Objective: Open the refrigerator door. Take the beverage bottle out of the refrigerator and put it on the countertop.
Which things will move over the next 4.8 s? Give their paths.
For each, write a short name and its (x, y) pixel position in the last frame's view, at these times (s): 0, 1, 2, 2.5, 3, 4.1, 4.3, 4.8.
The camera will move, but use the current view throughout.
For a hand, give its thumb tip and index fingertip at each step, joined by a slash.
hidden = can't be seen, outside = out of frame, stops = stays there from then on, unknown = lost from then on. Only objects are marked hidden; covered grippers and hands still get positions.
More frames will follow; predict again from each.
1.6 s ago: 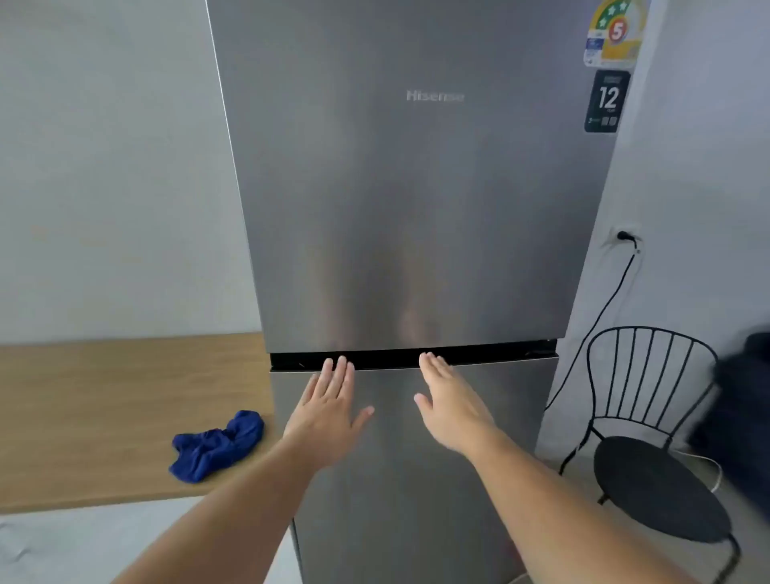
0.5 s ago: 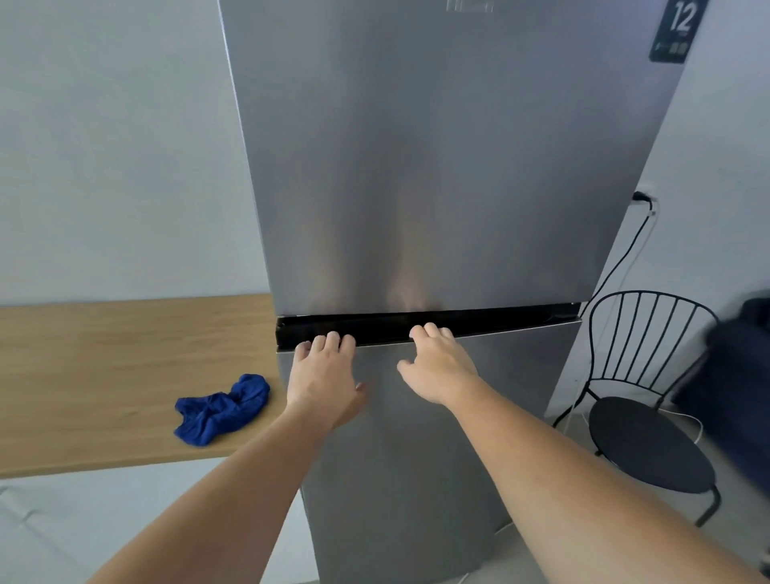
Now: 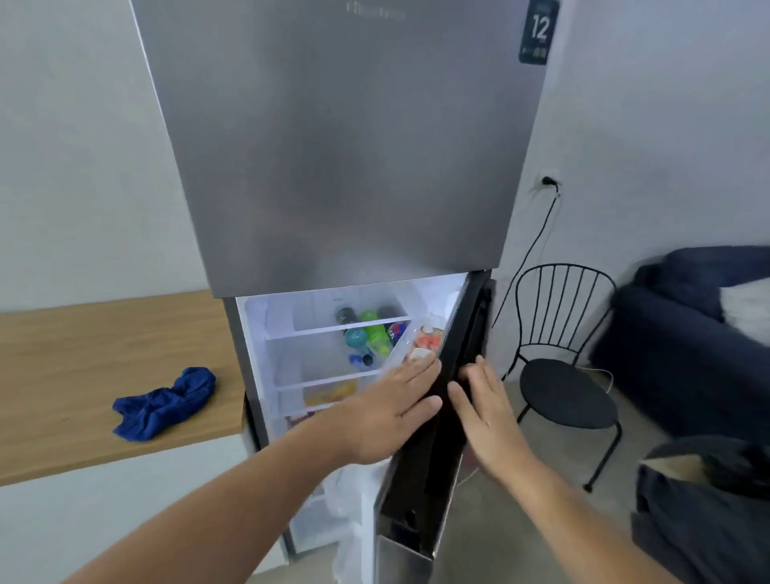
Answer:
silver lower refrigerator door: (427, 464) (552, 444) (397, 482) stops
teal drink bottle with black cap: (353, 330) (353, 330) (353, 330) (353, 330) (357, 333) (196, 414) (95, 415) (14, 346)
cola bottle with blue label: (395, 328) (395, 328) (395, 328) (398, 327) (402, 334) (318, 430) (240, 401) (133, 337)
left hand: (439, 397)/(440, 352) (672, 390)/(646, 349) (364, 463)/(345, 403) (361, 346)/(357, 332) (368, 353)/(372, 343) (203, 423)/(199, 399) (103, 417)/(92, 394) outside
right hand: (448, 384)/(448, 387) (769, 414)/outside (403, 429)/(415, 403) (392, 353)/(401, 325) (401, 352)/(409, 326) (300, 443)/(313, 406) (220, 418)/(230, 376) (82, 329)/(119, 312)

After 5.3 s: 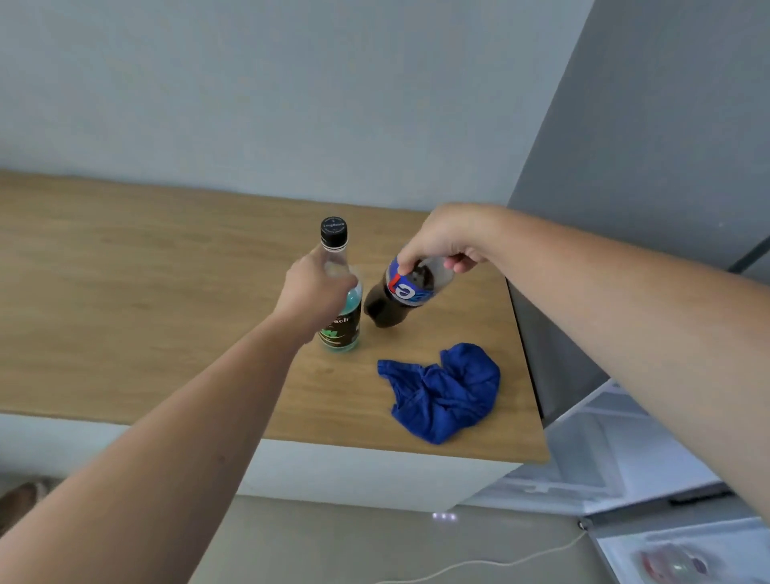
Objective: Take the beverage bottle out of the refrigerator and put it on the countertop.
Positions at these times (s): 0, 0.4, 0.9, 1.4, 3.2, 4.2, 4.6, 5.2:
teal drink bottle with black cap: (339, 299) (345, 287) (342, 283) (334, 270) stops
cola bottle with blue label: (409, 287) (393, 281) (386, 272) (392, 281) stops
green tea bottle: (600, 325) (600, 325) (600, 325) (600, 325) (691, 503) (388, 275) (345, 288) (336, 320)
left hand: (352, 275)/(346, 261) (355, 261)/(350, 250) (356, 271)/(311, 241) (641, 573)/(636, 484) (698, 474)/(676, 442) (324, 296)/(328, 270) (350, 329)/(329, 302) (367, 365)/(307, 350)
right hand: (404, 270)/(422, 264) (377, 256)/(393, 246) (367, 253)/(393, 202) (643, 512)/(662, 494) outside (414, 198)/(407, 208) (332, 227)/(340, 243) (334, 322)/(367, 289)

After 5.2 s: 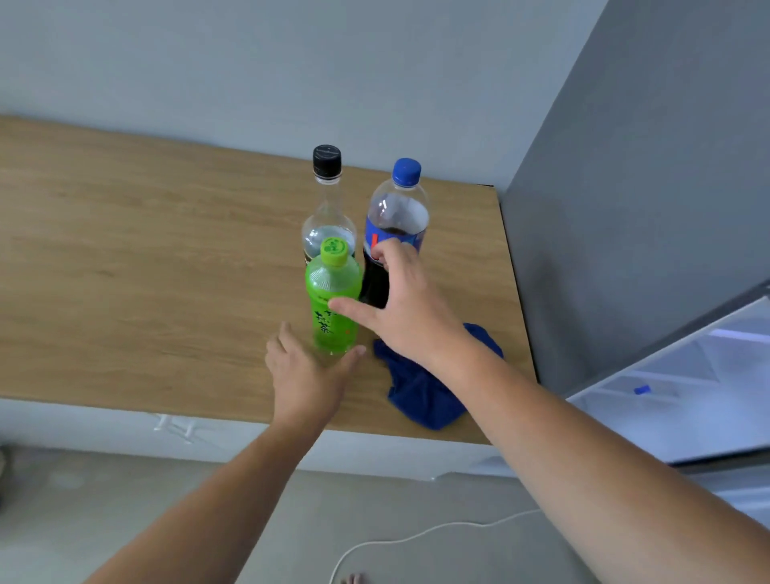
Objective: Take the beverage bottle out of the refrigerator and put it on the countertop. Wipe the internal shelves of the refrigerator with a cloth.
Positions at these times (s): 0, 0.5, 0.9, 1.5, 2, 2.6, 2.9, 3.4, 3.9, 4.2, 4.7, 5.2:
blue cloth: (431, 385) (440, 366) (524, 449) (700, 381) (618, 343) (680, 349) (587, 327) (607, 303) (551, 294) (563, 272) (551, 298) (672, 345)
left hand: (366, 349)/(298, 329) (460, 404)/(431, 345) (492, 502)/(524, 449) (662, 421)/(690, 383) (607, 358)/(611, 328) (598, 372)/(551, 320) (602, 373)/(551, 319) (602, 371)/(548, 318) stops
right hand: (333, 304)/(370, 266) (447, 395)/(439, 354) (539, 488)/(527, 450) (704, 415)/(705, 384) (621, 362)/(617, 341) (676, 360)/(670, 359) (594, 342)/(584, 343) (605, 316)/(598, 320) (548, 309)/(540, 313) (574, 283)/(569, 282) (553, 311)/(544, 318) (664, 359)/(656, 358)

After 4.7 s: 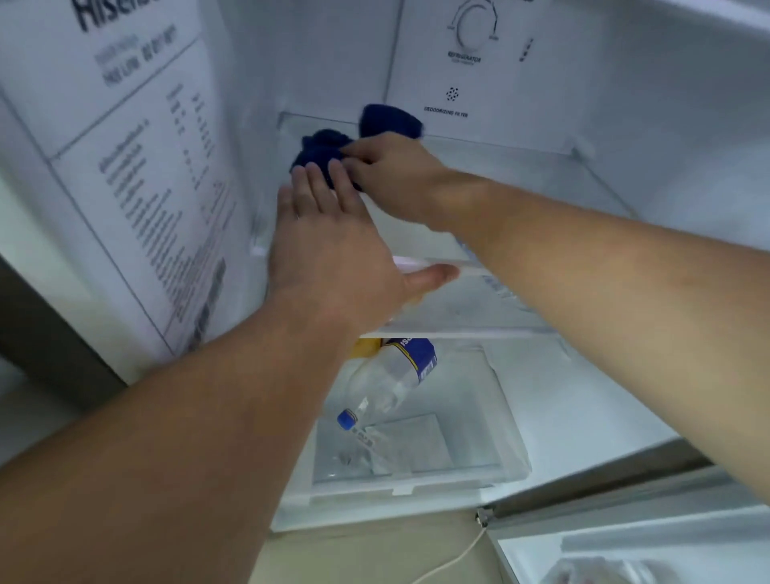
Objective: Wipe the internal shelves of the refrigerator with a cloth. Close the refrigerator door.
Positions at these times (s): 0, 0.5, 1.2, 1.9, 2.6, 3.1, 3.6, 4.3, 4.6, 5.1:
silver lower refrigerator door: (650, 542) (650, 542) (650, 542) (650, 542) (650, 542) (650, 542) (650, 542) (650, 542) outside outside
blue cloth: (355, 144) (596, 217) (590, 229) (491, 244) hidden outside outside stops
left hand: (455, 264)/(329, 164) (456, 268)/(330, 174) (453, 272)/(328, 180) (501, 295)/(499, 247) unknown
right hand: (350, 160)/(342, 185) (587, 235)/(572, 243) (584, 236)/(570, 253) (520, 291)/(524, 278) unknown

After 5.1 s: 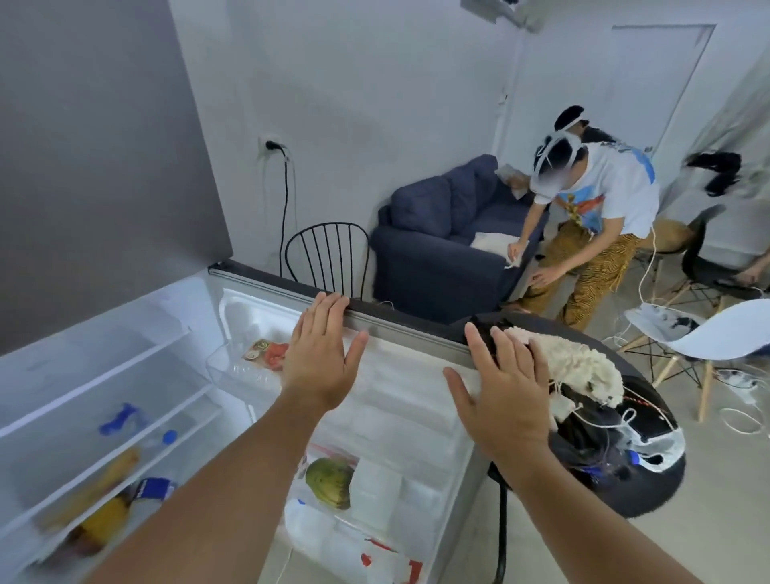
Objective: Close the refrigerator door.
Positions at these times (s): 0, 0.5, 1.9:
silver lower refrigerator door: (361, 427) (298, 492) (71, 494)
left hand: (361, 329)/(342, 298) (299, 385)/(266, 346) outside
right hand: (455, 367)/(476, 330) outside/(305, 487) outside

